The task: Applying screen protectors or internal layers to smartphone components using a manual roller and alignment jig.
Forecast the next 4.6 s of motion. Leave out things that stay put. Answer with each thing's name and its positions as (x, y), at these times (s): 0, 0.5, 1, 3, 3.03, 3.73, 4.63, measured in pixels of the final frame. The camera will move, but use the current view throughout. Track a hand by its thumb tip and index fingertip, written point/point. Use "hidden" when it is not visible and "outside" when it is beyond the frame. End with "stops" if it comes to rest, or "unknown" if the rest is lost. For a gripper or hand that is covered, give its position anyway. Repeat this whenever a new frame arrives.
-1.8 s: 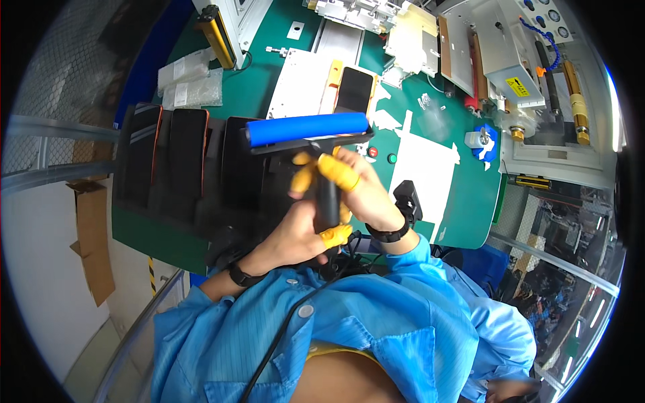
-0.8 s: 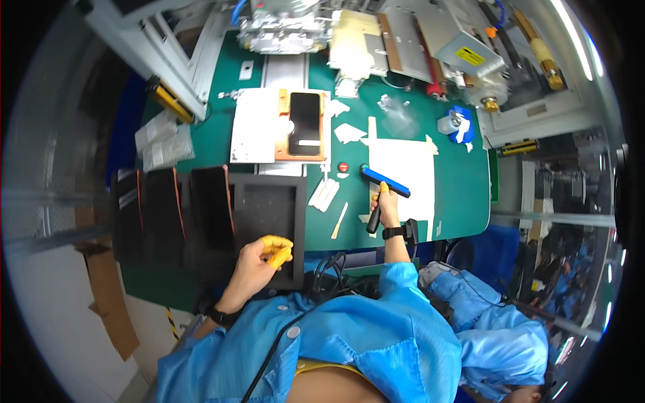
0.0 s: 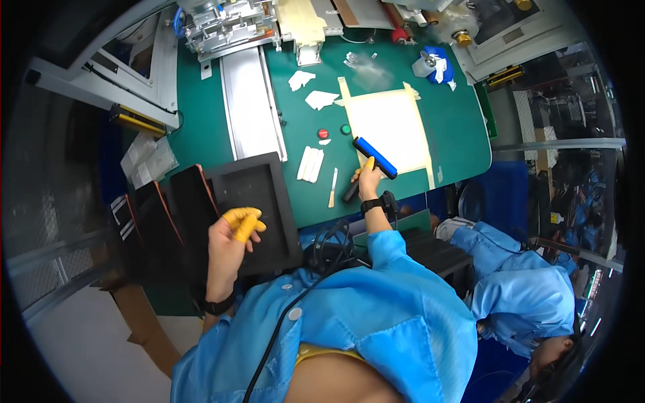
blue roller with black handle: (371, 164) (363, 173) (363, 173) (359, 113) (341, 100) (286, 69) (303, 73)
black foam tray: (202, 227) (202, 227) (202, 227) (202, 227) (202, 227) (202, 227) (216, 233)
black phone with orange edge: (193, 205) (193, 205) (196, 205) (268, 103) stops
left hand: (250, 219)/(255, 214) (156, 221)/(158, 211) (161, 173)/(163, 162) (268, 232)/(236, 203) (268, 233)/(237, 203) (272, 230)/(243, 201) (187, 281)/(184, 278)
right hand: (369, 157)/(365, 163) (238, 208)/(235, 196) (213, 214)/(221, 192) (350, 125)/(352, 121) (335, 114)/(337, 104) (279, 65)/(286, 84) (297, 72)/(306, 87)

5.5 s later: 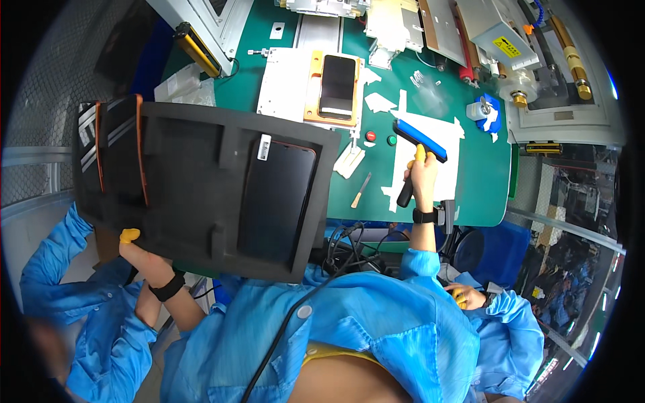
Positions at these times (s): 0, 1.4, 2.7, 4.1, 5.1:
blue roller with black handle: (419, 147) (310, 112) (406, 107) (354, 144) (397, 177)
black foam tray: (197, 189) (178, 200) (197, 197) (221, 177) (243, 180)
black phone with orange edge: (276, 201) (244, 190) (290, 198) (275, 185) (279, 181)
black phone with orange edge: (124, 151) (113, 177) (182, 170) (197, 168) (195, 165)
black phone with orange edge: (90, 147) (86, 179) (144, 172) (166, 169) (167, 163)
left hand: (133, 228)/(136, 219) (144, 252)/(139, 246) (190, 223)/(188, 211) (195, 213)/(197, 204) (197, 197)/(193, 204)
right hand: (418, 152)/(417, 155) (328, 116)/(335, 109) (407, 110)/(404, 113) (356, 147)/(358, 153) (395, 173)/(398, 176)

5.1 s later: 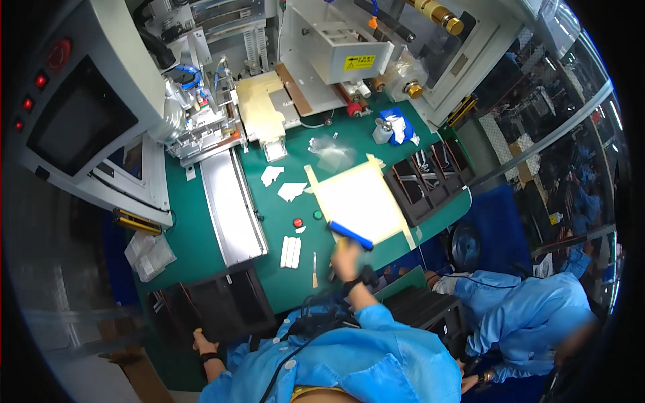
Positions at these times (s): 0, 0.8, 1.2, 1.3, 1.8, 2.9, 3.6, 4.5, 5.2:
blue roller with black handle: (349, 238) (349, 237) (349, 237) (349, 237) (349, 237) (354, 227) (262, 189) (359, 202) (360, 225)
black phone with orange edge: (236, 202) (236, 202) (236, 202) (236, 202) (236, 202) (198, 286) (203, 294) (217, 292) (198, 309)
black phone with orange edge: (181, 309) (181, 309) (181, 309) (177, 296) (259, 246) (235, 205) stops
left hand: (197, 328)/(199, 334) (172, 329)/(164, 332) (160, 315)/(150, 307) (163, 302)/(155, 291) (238, 213)/(232, 209) (202, 287)/(197, 276) (207, 294)/(203, 284) (218, 294)/(214, 282) (195, 311)/(188, 305)
right hand: (344, 235)/(350, 236) (234, 280)/(230, 272) (198, 299)/(201, 289) (197, 301)/(201, 291) (289, 234)/(295, 220) (352, 221)/(352, 227) (265, 192)/(275, 197) (356, 203)/(361, 214) (356, 224)/(356, 231)

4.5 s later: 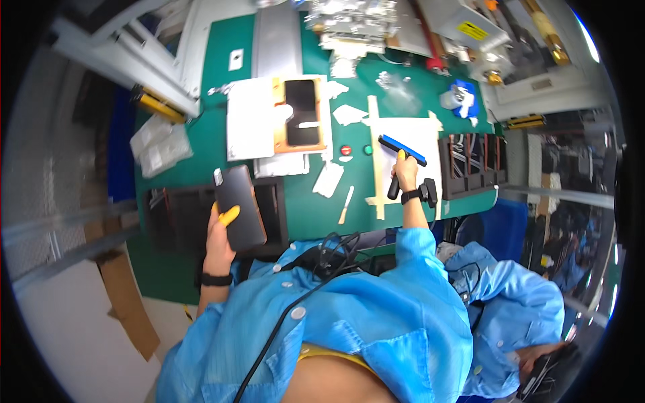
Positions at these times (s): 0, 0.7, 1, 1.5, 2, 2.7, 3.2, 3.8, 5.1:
blue roller with black handle: (402, 154) (392, 176) (387, 184) (382, 189) (382, 189) (382, 189) (382, 189) (376, 178) (313, 78)
black phone with orange edge: (240, 208) (202, 221) (223, 217) stops
black phone with orange edge: (302, 113) (302, 113) (302, 113) (302, 113) (302, 113) (302, 113) (278, 96) (223, 198) (201, 209)
black phone with orange edge: (159, 212) (159, 212) (159, 212) (159, 212) (166, 210) (355, 167) (327, 131) (299, 111) (299, 111)
left hand: (236, 210)/(232, 194) (196, 222)/(187, 214) (223, 215)/(213, 207) (204, 244)/(193, 233) (186, 260)/(180, 251) (254, 125)/(252, 121) (285, 117)/(278, 117) (226, 198)/(222, 177) (212, 214)/(208, 194)
right hand: (398, 154)/(398, 166) (387, 173)/(384, 180) (381, 184)/(382, 189) (208, 218)/(203, 214) (179, 214)/(183, 213) (367, 172)/(374, 155) (342, 137)/(346, 121) (375, 168)/(380, 176) (315, 76)/(318, 95)

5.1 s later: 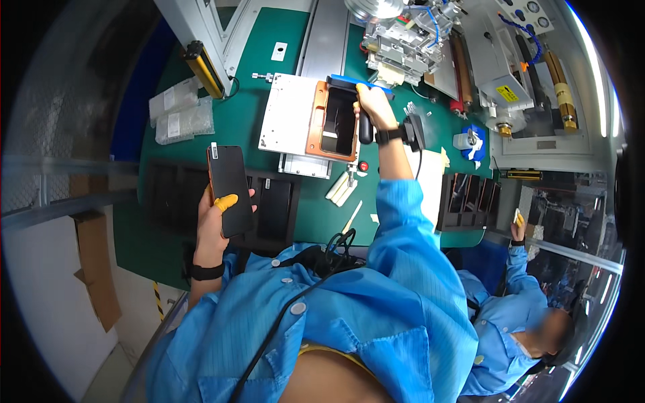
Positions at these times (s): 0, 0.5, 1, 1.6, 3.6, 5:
blue roller with black handle: (361, 91) (400, 177) (417, 186) (408, 194) hidden (391, 208)
black foam tray: (470, 200) (470, 200) (470, 200) (470, 200) (424, 206) (219, 208)
black phone with orange edge: (231, 190) (242, 185) (259, 191) (247, 206) (242, 222) hidden
black phone with orange edge: hidden hidden hidden hidden (475, 214) (278, 199)
black phone with orange edge: hidden hidden hidden hidden (464, 206) (238, 192)
left hand: (232, 197)/(230, 176) (238, 188)/(239, 168) (210, 182)/(254, 167) (239, 203)/(232, 191) (386, 208)/(384, 183) (138, 207)/(141, 193)
right hand: (358, 88)/(355, 106) (395, 177)/(392, 185) (412, 183)/(407, 191) (405, 189)/(397, 198) (438, 184)/(436, 177) (298, 208)/(307, 214)

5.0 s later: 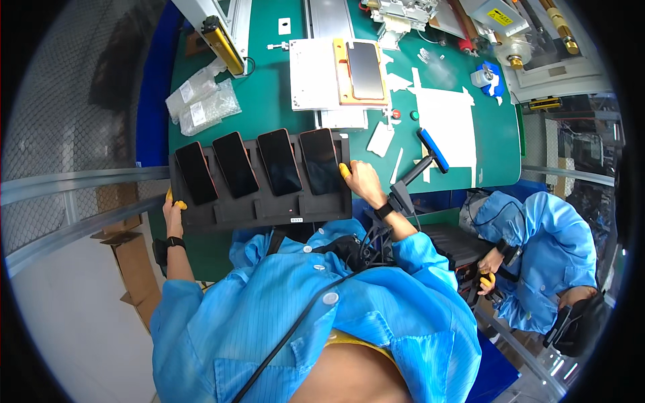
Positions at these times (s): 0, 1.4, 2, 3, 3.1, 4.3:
blue roller with black handle: (430, 154) (430, 154) (435, 144) (429, 133) (430, 133) (431, 151)
black phone with orange edge: (366, 70) (325, 95) (318, 146) (314, 158) (314, 159) (322, 174)
black phone with orange edge: (321, 161) (367, 71) stops
left hand: (177, 204)/(177, 190) (323, 98)/(319, 81) (319, 148)/(316, 130) (316, 157)/(312, 139) (316, 158)/(312, 140) (299, 186)/(290, 171)
right hand: (342, 167)/(352, 172) (372, 74)/(378, 69) (431, 141)/(427, 145) (428, 133)/(430, 137) (427, 133)/(429, 138) (398, 150)/(408, 144)

